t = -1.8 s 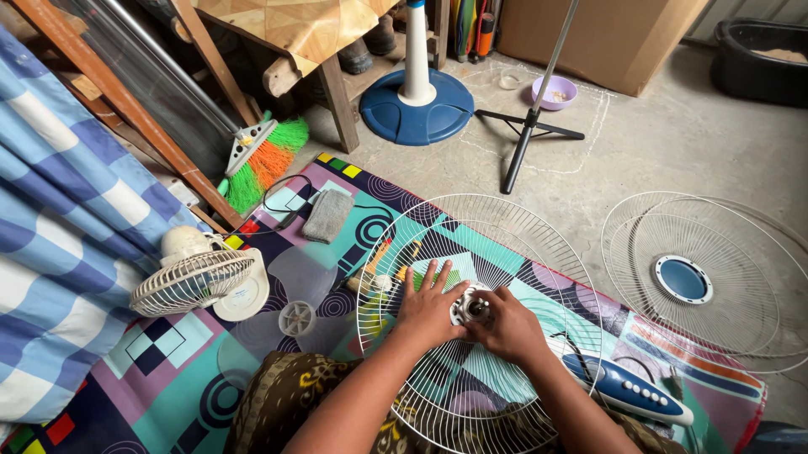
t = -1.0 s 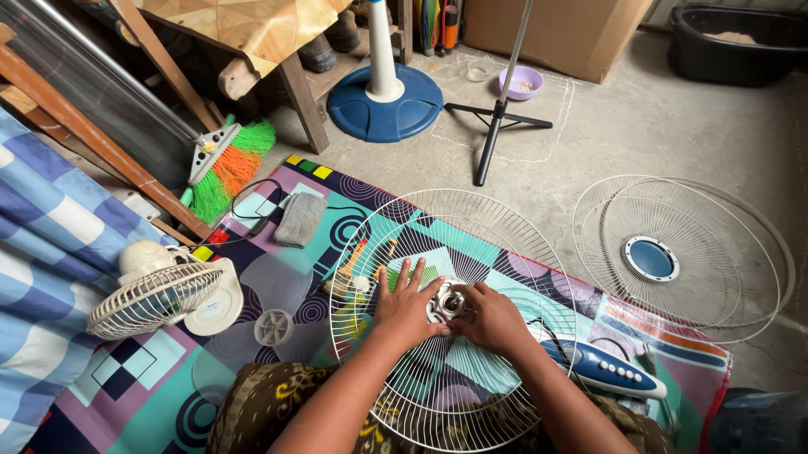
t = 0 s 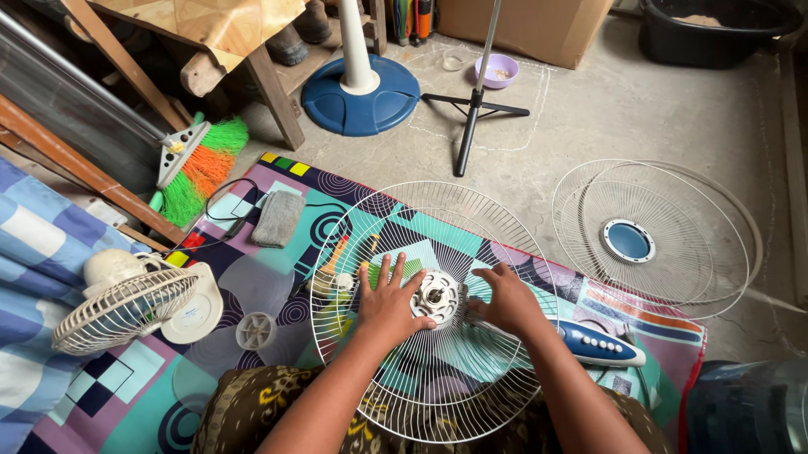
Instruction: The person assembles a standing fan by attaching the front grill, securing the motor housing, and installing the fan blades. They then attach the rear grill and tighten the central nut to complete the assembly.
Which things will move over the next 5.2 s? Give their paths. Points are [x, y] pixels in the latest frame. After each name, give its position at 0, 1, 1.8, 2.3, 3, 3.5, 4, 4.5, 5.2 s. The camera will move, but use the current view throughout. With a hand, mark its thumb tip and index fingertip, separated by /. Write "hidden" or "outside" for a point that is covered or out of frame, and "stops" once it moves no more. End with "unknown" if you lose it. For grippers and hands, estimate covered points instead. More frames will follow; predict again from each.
right hand: [470, 307]/[476, 270] [563, 294]/[560, 295] [521, 324]/[526, 305] [523, 328]/[525, 310] [557, 277]/[570, 265] [434, 321]/[437, 282] [428, 317]/[433, 284] [427, 317]/[429, 281] [420, 320]/[430, 282]

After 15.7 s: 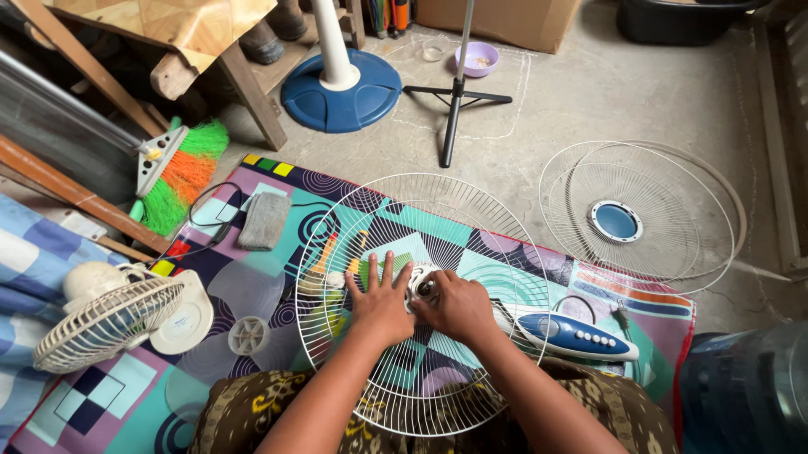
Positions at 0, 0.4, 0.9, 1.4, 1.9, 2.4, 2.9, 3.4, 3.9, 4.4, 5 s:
white wire rear fan grill: [424, 299] [424, 292] [426, 291] [421, 296] [404, 285] [401, 279] [396, 273] [391, 278] [408, 289] [439, 280] [439, 280]
blue and white fan body with buttons: [528, 325] [528, 325] [528, 325] [528, 325] [525, 289] [525, 270] [528, 250] [528, 257] [536, 295] [561, 359] [561, 359]
grey power cord with plug: [576, 296] [576, 296] [576, 296] [576, 296] [555, 308] [560, 311] [657, 274] [757, 276] [530, 244] [480, 236] [407, 272]
left hand: [413, 319]/[408, 261] [409, 317]/[407, 260] [404, 316]/[407, 261] [409, 317]/[404, 261] [406, 306]/[385, 256] [400, 299]/[378, 255] [397, 295]/[372, 253] [389, 301]/[365, 256] [399, 312]/[379, 260] [444, 281]/[463, 290] [376, 258]/[389, 258]
right hand: [414, 304]/[431, 282] [410, 299]/[433, 280] [411, 299]/[434, 283] [415, 301]/[433, 282] [529, 283]/[531, 270] [526, 280]/[531, 270] [704, 244]/[715, 236] outside [519, 266]/[544, 210] [480, 308]/[465, 246] [488, 325]/[468, 300]

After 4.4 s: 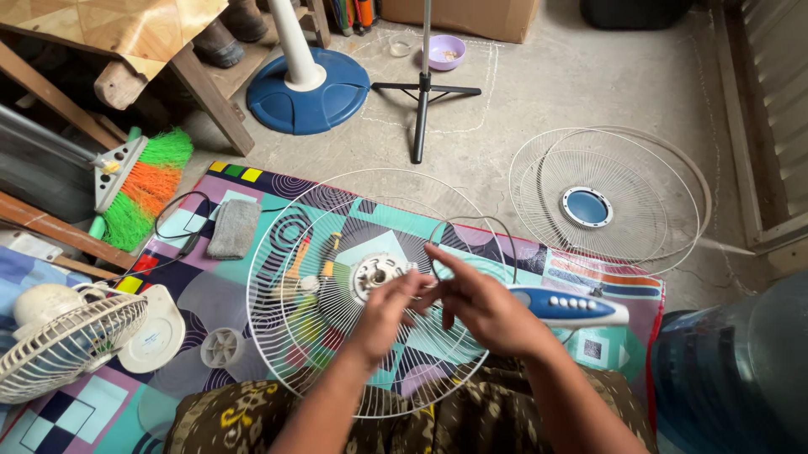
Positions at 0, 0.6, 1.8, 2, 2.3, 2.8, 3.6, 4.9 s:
grey power cord with plug: [438, 233] [369, 275] [394, 298] [383, 304] [375, 316] [372, 325] [372, 329] [374, 321]
left hand: [409, 280]/[430, 288] [338, 262]/[351, 261] [422, 305]/[428, 312] [408, 316]/[413, 318] [410, 334]/[407, 327] [409, 344]/[404, 332] [411, 349]/[410, 341] [414, 341]/[422, 334]
right hand: [443, 305]/[425, 244] [456, 321]/[437, 297] [464, 338]/[465, 330] [449, 341]/[450, 332] [434, 354]/[436, 342] [433, 355]/[438, 344] [435, 356]/[438, 347] [443, 353]/[440, 351]

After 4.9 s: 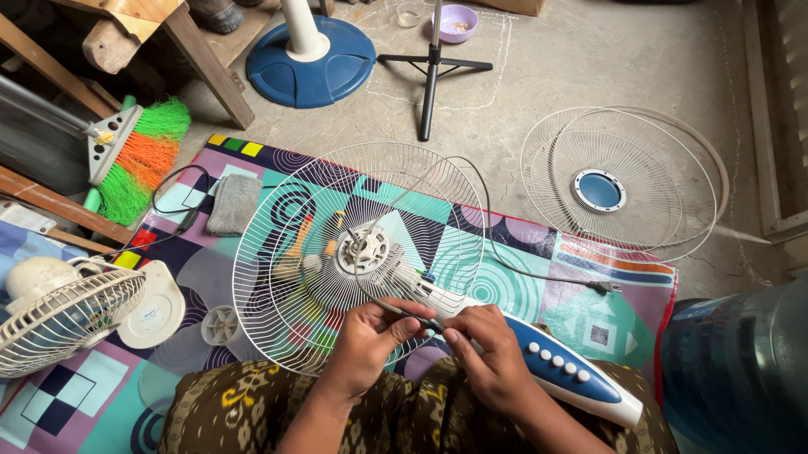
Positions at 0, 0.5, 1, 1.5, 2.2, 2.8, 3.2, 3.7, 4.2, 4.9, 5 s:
left hand: [416, 322]/[425, 315] [416, 315]/[418, 320] [419, 310]/[418, 320] [422, 319]/[428, 313] [418, 331]/[422, 326] [422, 337]/[425, 335] [420, 337]/[424, 330] [415, 334]/[418, 328] [426, 319]/[430, 312] [429, 319]/[429, 318] [429, 316]/[426, 319]

